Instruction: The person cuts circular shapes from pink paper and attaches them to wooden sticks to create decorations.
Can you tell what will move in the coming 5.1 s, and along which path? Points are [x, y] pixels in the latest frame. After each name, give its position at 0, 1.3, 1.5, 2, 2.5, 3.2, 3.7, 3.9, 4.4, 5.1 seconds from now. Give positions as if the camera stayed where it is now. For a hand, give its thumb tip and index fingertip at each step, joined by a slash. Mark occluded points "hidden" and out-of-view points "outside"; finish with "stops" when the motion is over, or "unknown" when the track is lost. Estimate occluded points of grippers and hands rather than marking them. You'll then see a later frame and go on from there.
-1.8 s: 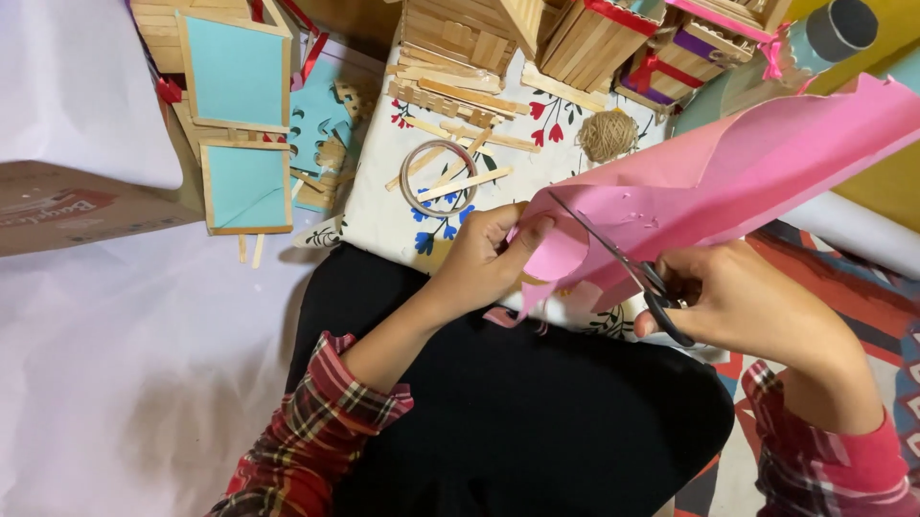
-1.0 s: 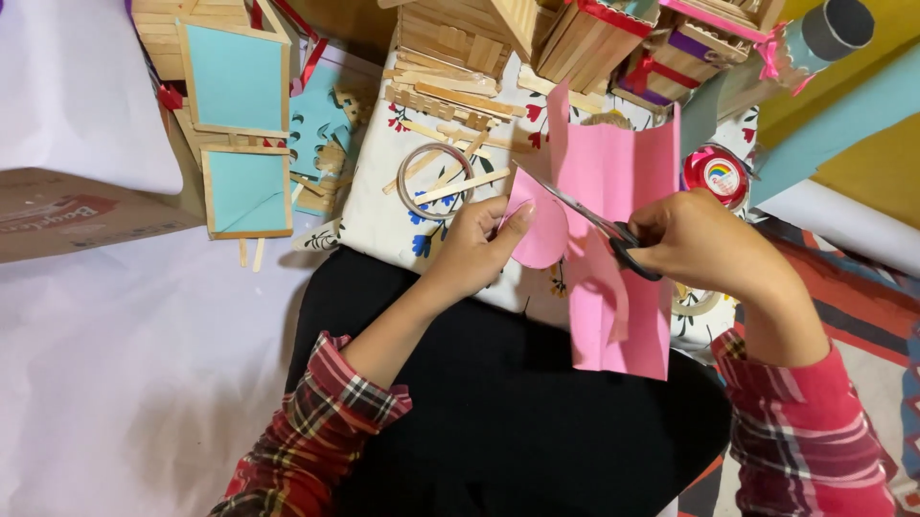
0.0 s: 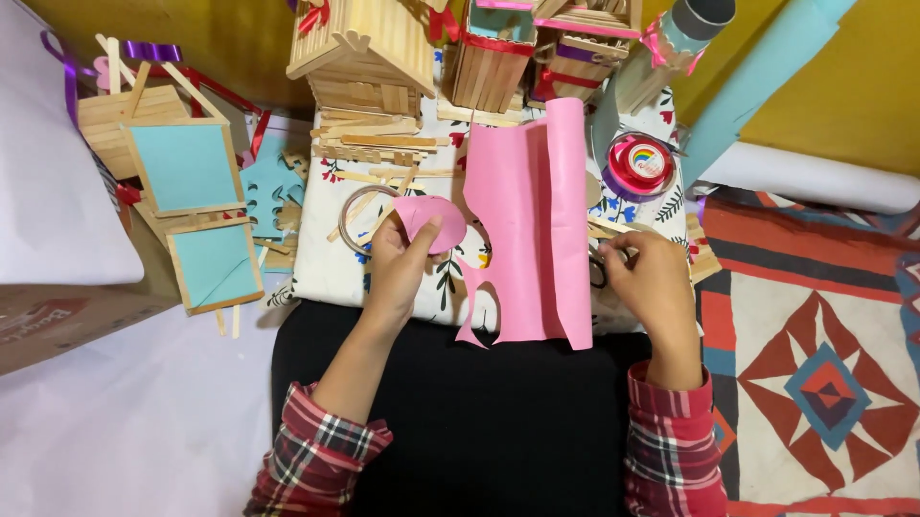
large pink paper sheet: [529, 227] [437, 200] [420, 198] [623, 169] [594, 211] outside outside outside [467, 280] [462, 297]
round pink paper cutout: [434, 224] hidden hidden [454, 224] stops
black-handled scissors: [598, 264] [598, 234] stops
left hand: [439, 219]/[431, 218] [493, 227]/[476, 209] [479, 214]/[472, 211] [596, 362]/[552, 228] [533, 277]/[539, 312] [531, 256]/[545, 250] [535, 257]/[548, 251] [541, 274]/[539, 237] [450, 271]/[448, 231] [421, 241]/[436, 232]
right hand: [606, 255]/[608, 254] [477, 296]/[487, 250] [464, 308]/[486, 267] [531, 256]/[563, 228] [553, 288]/[542, 242] outside outside outside [514, 356]/[498, 316] [499, 384]/[484, 359]

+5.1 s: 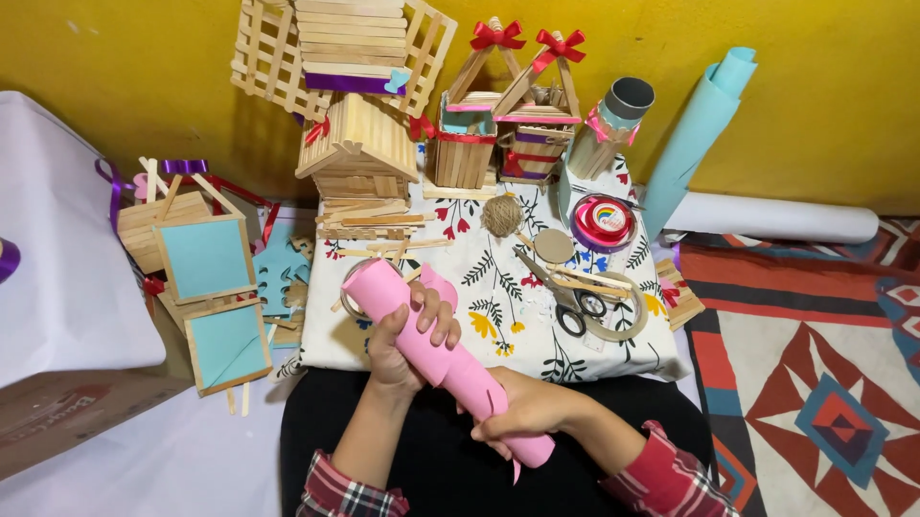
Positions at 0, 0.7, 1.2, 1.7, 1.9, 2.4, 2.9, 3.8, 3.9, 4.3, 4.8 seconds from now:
large pink paper sheet: [446, 359] [571, 370] [607, 295] [611, 284] [624, 288] [738, 18] [680, 20] [679, 30] [677, 31] [660, 51] [660, 51]
left hand: [403, 312]/[416, 303] [474, 304]/[473, 310] [544, 436]/[545, 417] [540, 377]/[535, 360] [545, 375]/[530, 365] [537, 358]/[540, 353] [535, 359]/[538, 354] [536, 356]/[537, 352] [537, 357]/[538, 352] [511, 345]/[514, 331] [428, 319]/[413, 295]
right hand: [485, 438]/[470, 415] [478, 371]/[485, 321] [530, 383]/[537, 365] [523, 338]/[534, 325] [546, 362]/[544, 330] [709, 37]/[729, 17] [650, 72]/[663, 57] [639, 71]/[656, 60] [626, 87]/[664, 55] [624, 174]/[655, 134] [463, 316]/[471, 283]

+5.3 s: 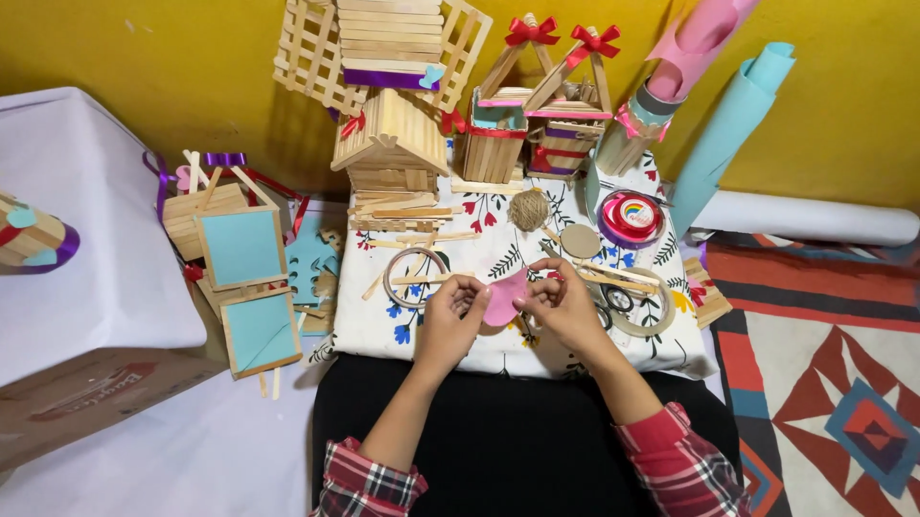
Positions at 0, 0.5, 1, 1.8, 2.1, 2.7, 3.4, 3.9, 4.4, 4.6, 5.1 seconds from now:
round pink paper cutout: [505, 299] [521, 300] [502, 288] [507, 238] [487, 263] [497, 290] stops
black-handled scissors: [602, 299] [602, 299] [586, 285] [592, 257] [552, 303] [524, 323] stops
left hand: [490, 292]/[485, 292] [527, 309]/[518, 295] [514, 292]/[501, 308] [504, 232]/[513, 252] [483, 258]/[495, 274] [495, 293]/[497, 294] [494, 299]/[492, 309] [492, 296]/[491, 303] [491, 292]/[493, 292] [474, 290]/[484, 287] [481, 287]/[485, 300]
right hand: [516, 304]/[532, 267] [544, 286]/[545, 282] [603, 299]/[618, 276] [572, 292]/[583, 276] [570, 341]/[529, 337] [534, 368]/[499, 359] [528, 369]/[506, 365] [519, 366]/[513, 367] [517, 366]/[510, 367] [511, 371]/[511, 370] [521, 369]/[513, 368]

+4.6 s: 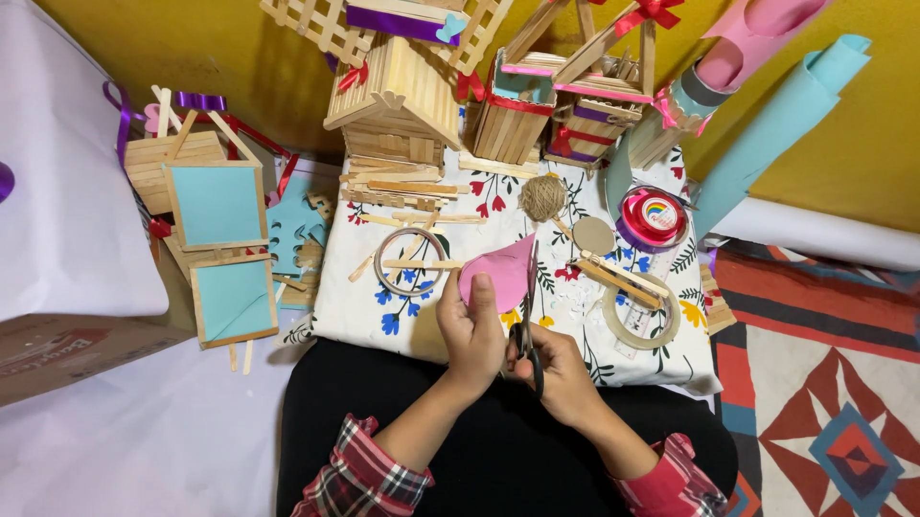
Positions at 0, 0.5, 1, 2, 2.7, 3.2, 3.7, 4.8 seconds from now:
left hand: [484, 279]/[494, 276] [493, 277]/[494, 291] [494, 273]/[496, 292] [499, 280]/[513, 287] [510, 283]/[514, 317] [513, 283]/[511, 311] [512, 285]/[506, 314] [514, 285]/[515, 317]

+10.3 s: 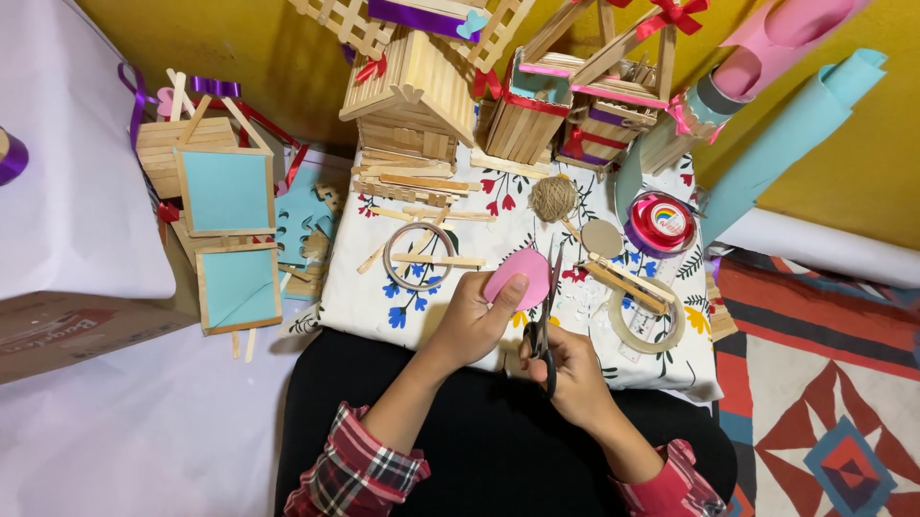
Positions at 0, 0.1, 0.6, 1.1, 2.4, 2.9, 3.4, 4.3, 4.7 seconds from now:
round pink paper cutout: [519, 279] [516, 279] [507, 273] [505, 271] [496, 258] [562, 286] [565, 288] [558, 270] [552, 271]
black-handled scissors: [545, 316] [543, 316] [538, 315] [538, 315] [579, 292] [553, 248] stops
left hand: [522, 285]/[512, 314] [519, 284]/[511, 313] [512, 278]/[497, 308] [506, 270]/[488, 308] [493, 252]/[492, 242] [555, 290]/[546, 270] [555, 308]/[551, 301] [548, 280]/[544, 266] [539, 276]/[541, 270]
right hand: [530, 371]/[525, 365] [526, 370]/[524, 366] [523, 368]/[528, 370] [521, 367]/[529, 371] [586, 322]/[608, 308] [582, 275]/[573, 282] [584, 263]/[570, 271] [572, 275]/[578, 264] [564, 281]/[572, 269]

